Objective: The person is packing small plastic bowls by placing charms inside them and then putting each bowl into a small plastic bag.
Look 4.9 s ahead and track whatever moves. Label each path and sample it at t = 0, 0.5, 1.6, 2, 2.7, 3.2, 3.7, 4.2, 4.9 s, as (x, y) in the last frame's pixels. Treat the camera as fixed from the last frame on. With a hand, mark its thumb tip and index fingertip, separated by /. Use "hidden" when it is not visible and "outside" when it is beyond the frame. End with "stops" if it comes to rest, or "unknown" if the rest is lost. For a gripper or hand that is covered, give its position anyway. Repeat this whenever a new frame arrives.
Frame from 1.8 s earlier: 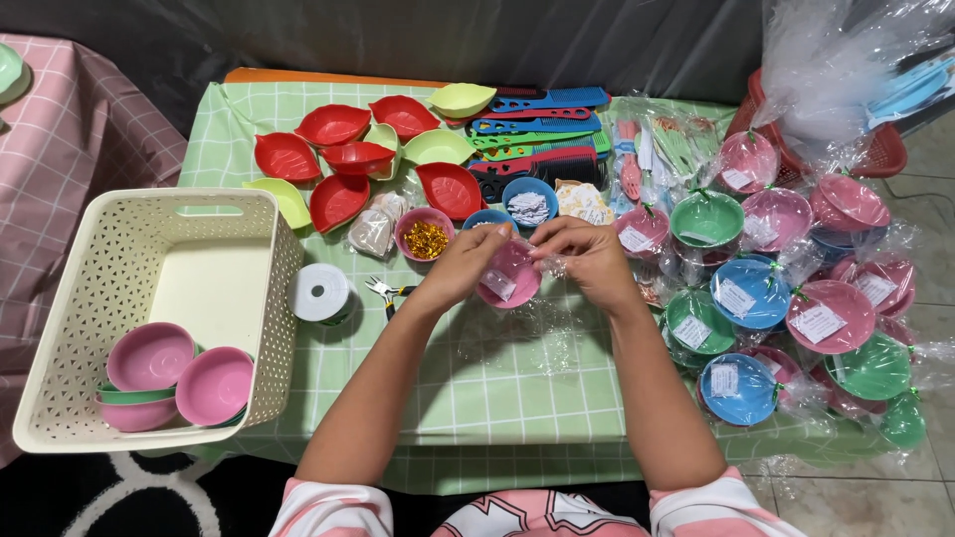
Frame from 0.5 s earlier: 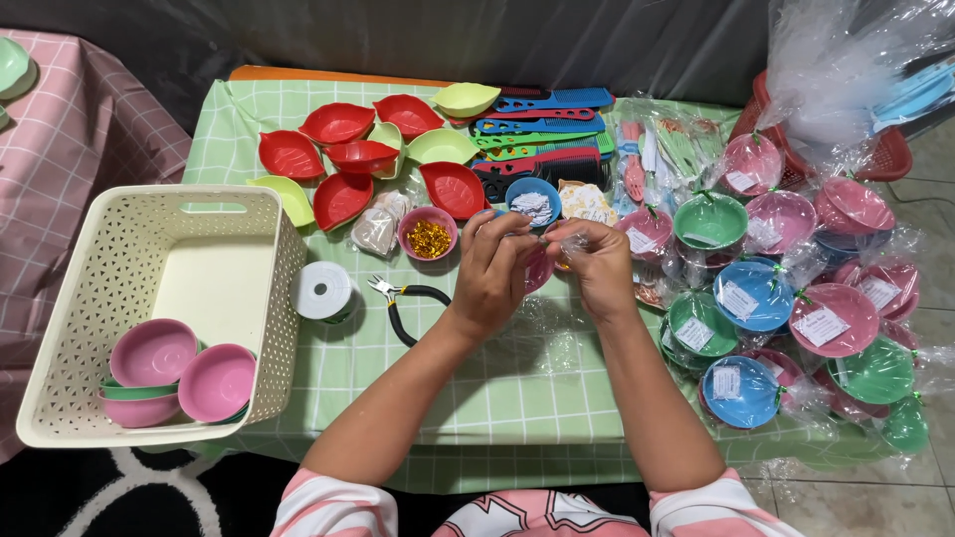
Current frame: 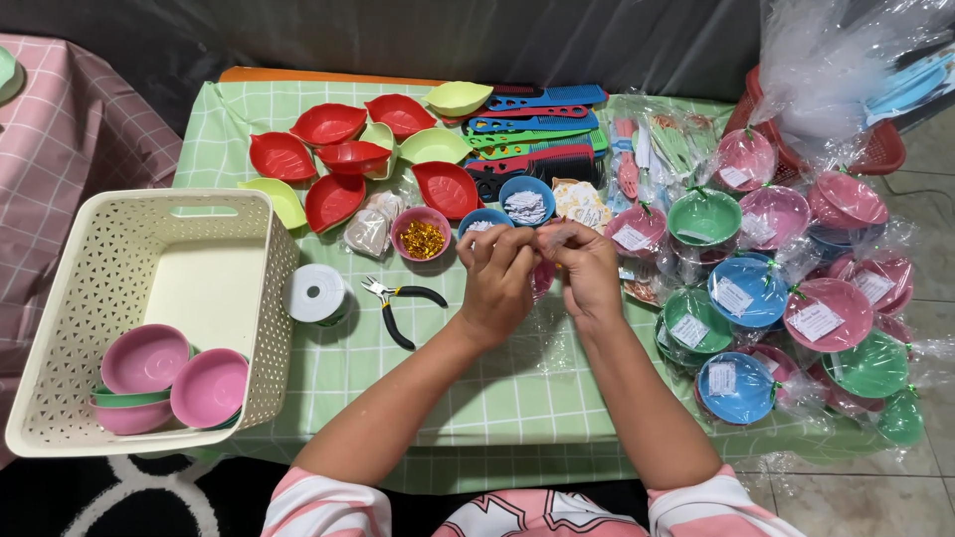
pink bowl in clear bag with label: (539, 276) (533, 271) (521, 276) (522, 279) (527, 281) (525, 283) (513, 263) (517, 272) (511, 281)
left hand: (531, 250)/(535, 259) (535, 245)/(531, 230) (540, 250)/(538, 238) (533, 244)/(538, 244) (521, 234)/(521, 244) (532, 247)/(513, 220) (504, 228)/(492, 211) (508, 236)/(511, 219) (511, 239)/(521, 238)
right hand: (531, 240)/(539, 231) (537, 235)/(547, 225) (543, 230)/(548, 224) (536, 229)/(544, 225) (542, 227)/(549, 227) (535, 228)/(538, 232) (507, 243)/(523, 242) (519, 244)/(521, 246) (532, 234)/(525, 226)

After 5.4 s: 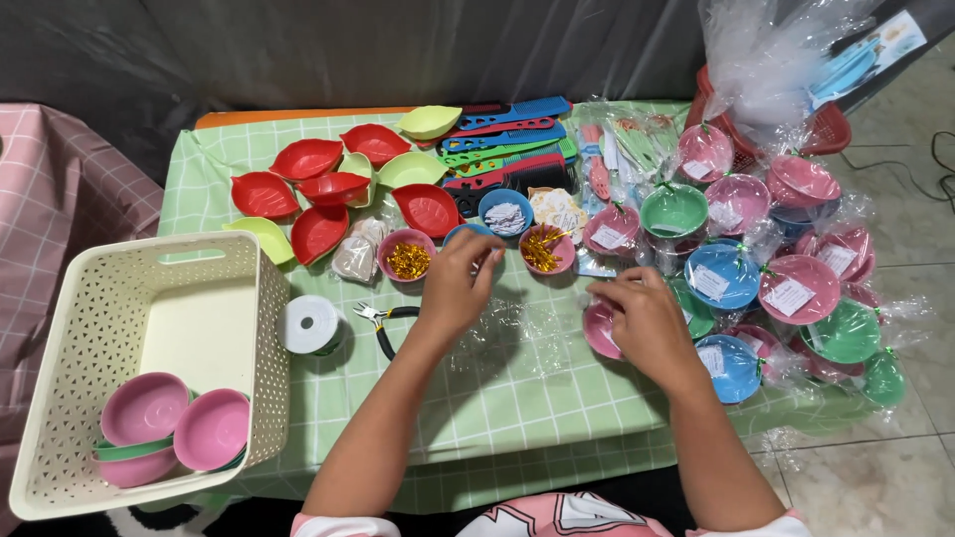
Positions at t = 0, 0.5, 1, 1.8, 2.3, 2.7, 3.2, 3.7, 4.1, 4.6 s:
pink bowl in clear bag with label: (606, 328) (599, 299) (590, 315) stops
small pink plastic bowl: (145, 409) (145, 409) (145, 409) (145, 409) (145, 409) (145, 409) (171, 391) (172, 354) (382, 268) (494, 232)
small clear plastic bag: (515, 336) (518, 334) (525, 308) (519, 335) (517, 327) (527, 324) (525, 322) (522, 325) (512, 333) (525, 309)
left hand: (501, 252)/(507, 244) (504, 337)/(504, 298) (507, 296)/(502, 290) (499, 290)/(495, 260) (496, 265)/(493, 268) (263, 333)/(280, 316) (184, 390)/(150, 361) (119, 368)/(111, 348) (348, 283)/(338, 212) (474, 233)/(482, 193)
right hand: (623, 310)/(595, 295) (590, 321)/(572, 319) (563, 276)/(593, 234) (507, 263)/(510, 263) (523, 252)/(530, 264) (533, 239)/(534, 259) (538, 241)/(543, 256) (532, 246)/(537, 259) (518, 268)/(524, 288) (514, 256)/(511, 261)

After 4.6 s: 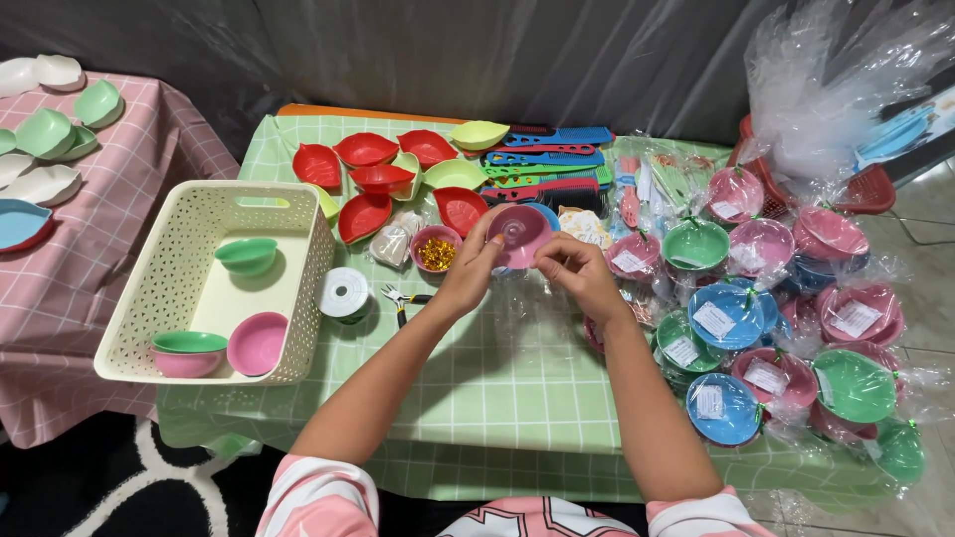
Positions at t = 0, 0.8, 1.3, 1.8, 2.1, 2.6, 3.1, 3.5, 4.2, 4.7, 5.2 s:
small pink plastic bowl: (518, 236) (531, 242) (536, 255) (565, 238) (602, 221) (612, 221) (619, 220) (621, 220) (611, 224) (559, 246) (535, 256)
small clear plastic bag: (533, 306) (547, 312) (548, 312) (567, 292) (587, 276) (589, 271) (597, 273) (598, 274) (594, 277) (568, 297) (547, 307)
small white paper label: hidden hidden hidden hidden hidden hidden hidden hidden (524, 227) (513, 209) (527, 225)
left hand: (499, 235)/(513, 200) (520, 268)/(523, 225) (519, 251)/(523, 223) (501, 231)/(504, 214) (503, 240)/(511, 238) (533, 228)/(538, 228) (519, 220)/(532, 212) (514, 219)/(534, 214) (507, 233)/(520, 230) (504, 216)/(505, 205) (513, 233)/(518, 225)
right hand: (532, 259)/(529, 264) (551, 236)/(545, 210) (556, 235)/(546, 226) (584, 224)/(578, 210) (627, 211)/(624, 195) (632, 209)/(630, 194) (643, 209)/(638, 195) (647, 208)/(642, 194) (636, 211)/(629, 196) (574, 228)/(565, 217) (552, 236)/(540, 225)

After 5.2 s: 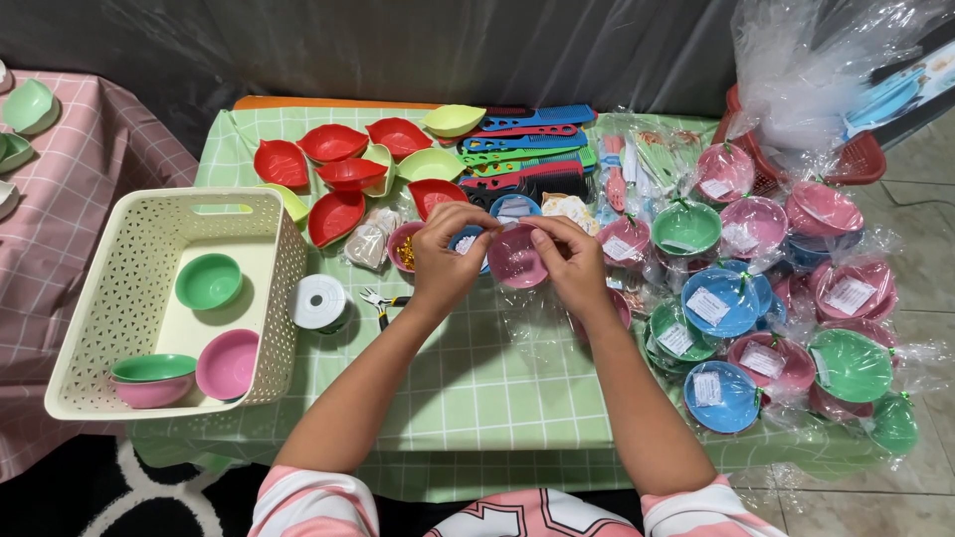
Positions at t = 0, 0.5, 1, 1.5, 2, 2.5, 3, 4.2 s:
small white paper label: (507, 221) (508, 231) (508, 237) (508, 238) (518, 252) (516, 250) (522, 243) (516, 250)
left hand: (494, 230)/(498, 222) (498, 232)/(498, 229) (495, 231)/(497, 228) (496, 233)/(499, 229) (506, 244)/(512, 240) (499, 240)/(511, 235) (502, 232)/(499, 208) (500, 230)/(495, 230)
right hand: (535, 230)/(522, 219) (528, 234)/(514, 221) (532, 231)/(519, 217) (533, 229)/(520, 217) (533, 228)/(522, 216) (533, 226)/(522, 213) (547, 221)/(538, 206) (546, 223)/(537, 216)

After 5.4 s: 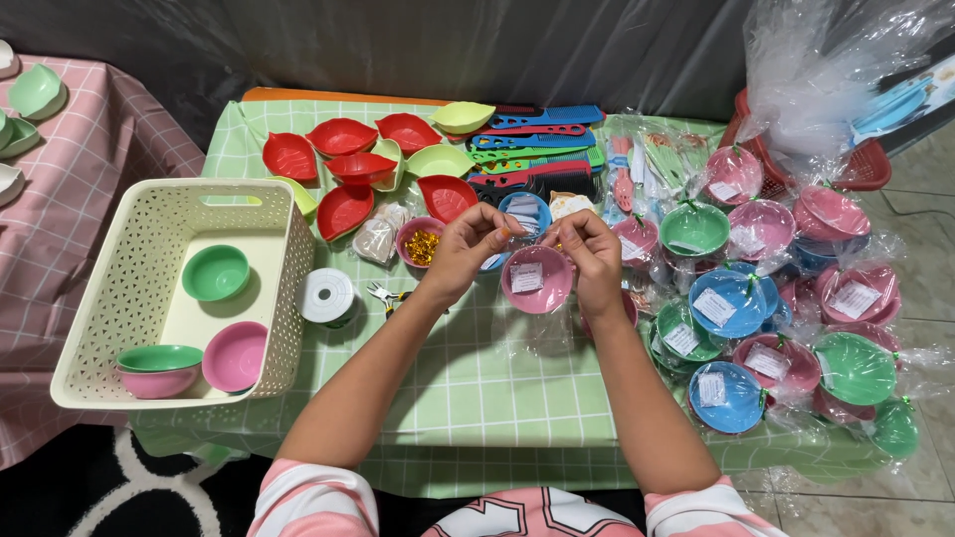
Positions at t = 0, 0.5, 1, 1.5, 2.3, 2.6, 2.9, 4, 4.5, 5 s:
small pink plastic bowl: (536, 279) (512, 277) (499, 289) (488, 302) (499, 259) (494, 253) (491, 238) (533, 337) stops
small clear plastic bag: (540, 298) (514, 293) (498, 298) (485, 305) (513, 253) (518, 234) (512, 220) (525, 320) stops
small white paper label: (525, 277) (505, 271) (495, 283) (480, 299) (494, 258) (491, 252) (491, 241) (531, 346) stops
left hand: (511, 229)/(506, 228) (508, 225)/(502, 226) (505, 226)/(502, 225) (501, 222)/(499, 223) (535, 283)/(500, 196) (509, 273)/(501, 206) (527, 262)/(494, 206) (247, 317)/(269, 294) (320, 337)/(356, 280) (342, 327)/(346, 264)
right hand: (563, 220)/(559, 236) (544, 241)/(539, 244) (524, 257)/(534, 261) (505, 274)/(518, 260) (529, 247)/(545, 245) (549, 240)/(568, 236) (575, 228)/(575, 201) (496, 292)/(484, 268) (402, 361)/(394, 335) (368, 317)/(370, 307)

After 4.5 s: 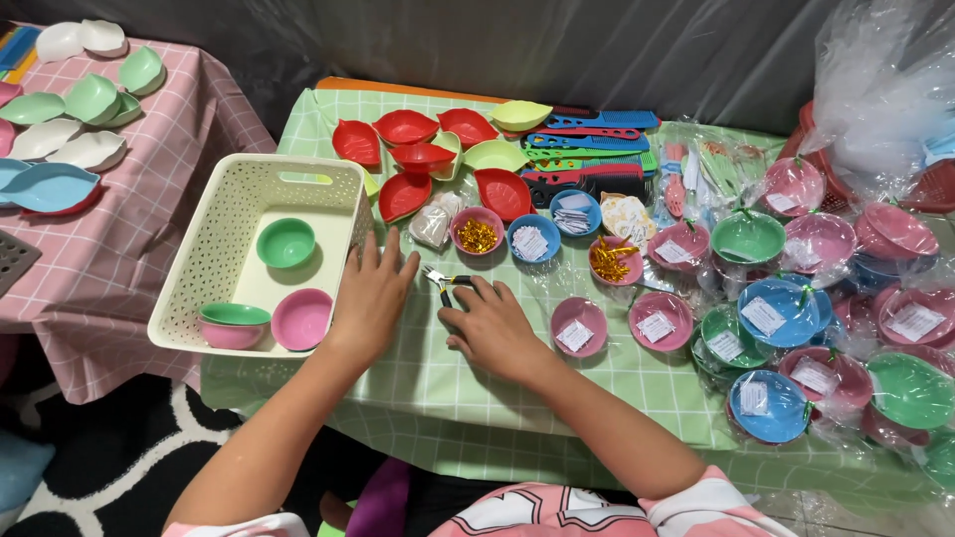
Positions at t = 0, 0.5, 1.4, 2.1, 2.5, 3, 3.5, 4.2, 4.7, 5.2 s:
black and yellow cutting pliers: (445, 283) (445, 287) (448, 281) (465, 286) (459, 281) (455, 279) (451, 282) (453, 282) (462, 282) (455, 291)
white spool of green twist tie: (391, 265) (394, 261) (404, 260) (404, 259) (406, 258) stops
green twist tie: hidden hidden (438, 269) (434, 261) (432, 247) (431, 249) (430, 255) (435, 259) (445, 259) hidden
left hand: (377, 308)/(414, 259) (394, 303)/(403, 244) (434, 282)/(439, 283) (424, 275)/(424, 271) (419, 271)/(418, 268) (420, 271)/(418, 271) (420, 272)/(418, 271) (422, 271)/(423, 271) (413, 276)/(425, 268) (419, 272)/(425, 277)
right hand: (449, 339)/(443, 314) (422, 294)/(424, 285) (476, 253)/(476, 258) (469, 311)/(468, 284) (447, 291)/(451, 274) (443, 290)/(447, 273) (439, 291)/(442, 274) (442, 286)/(448, 282) (450, 283)/(458, 282) (447, 304)/(463, 292)

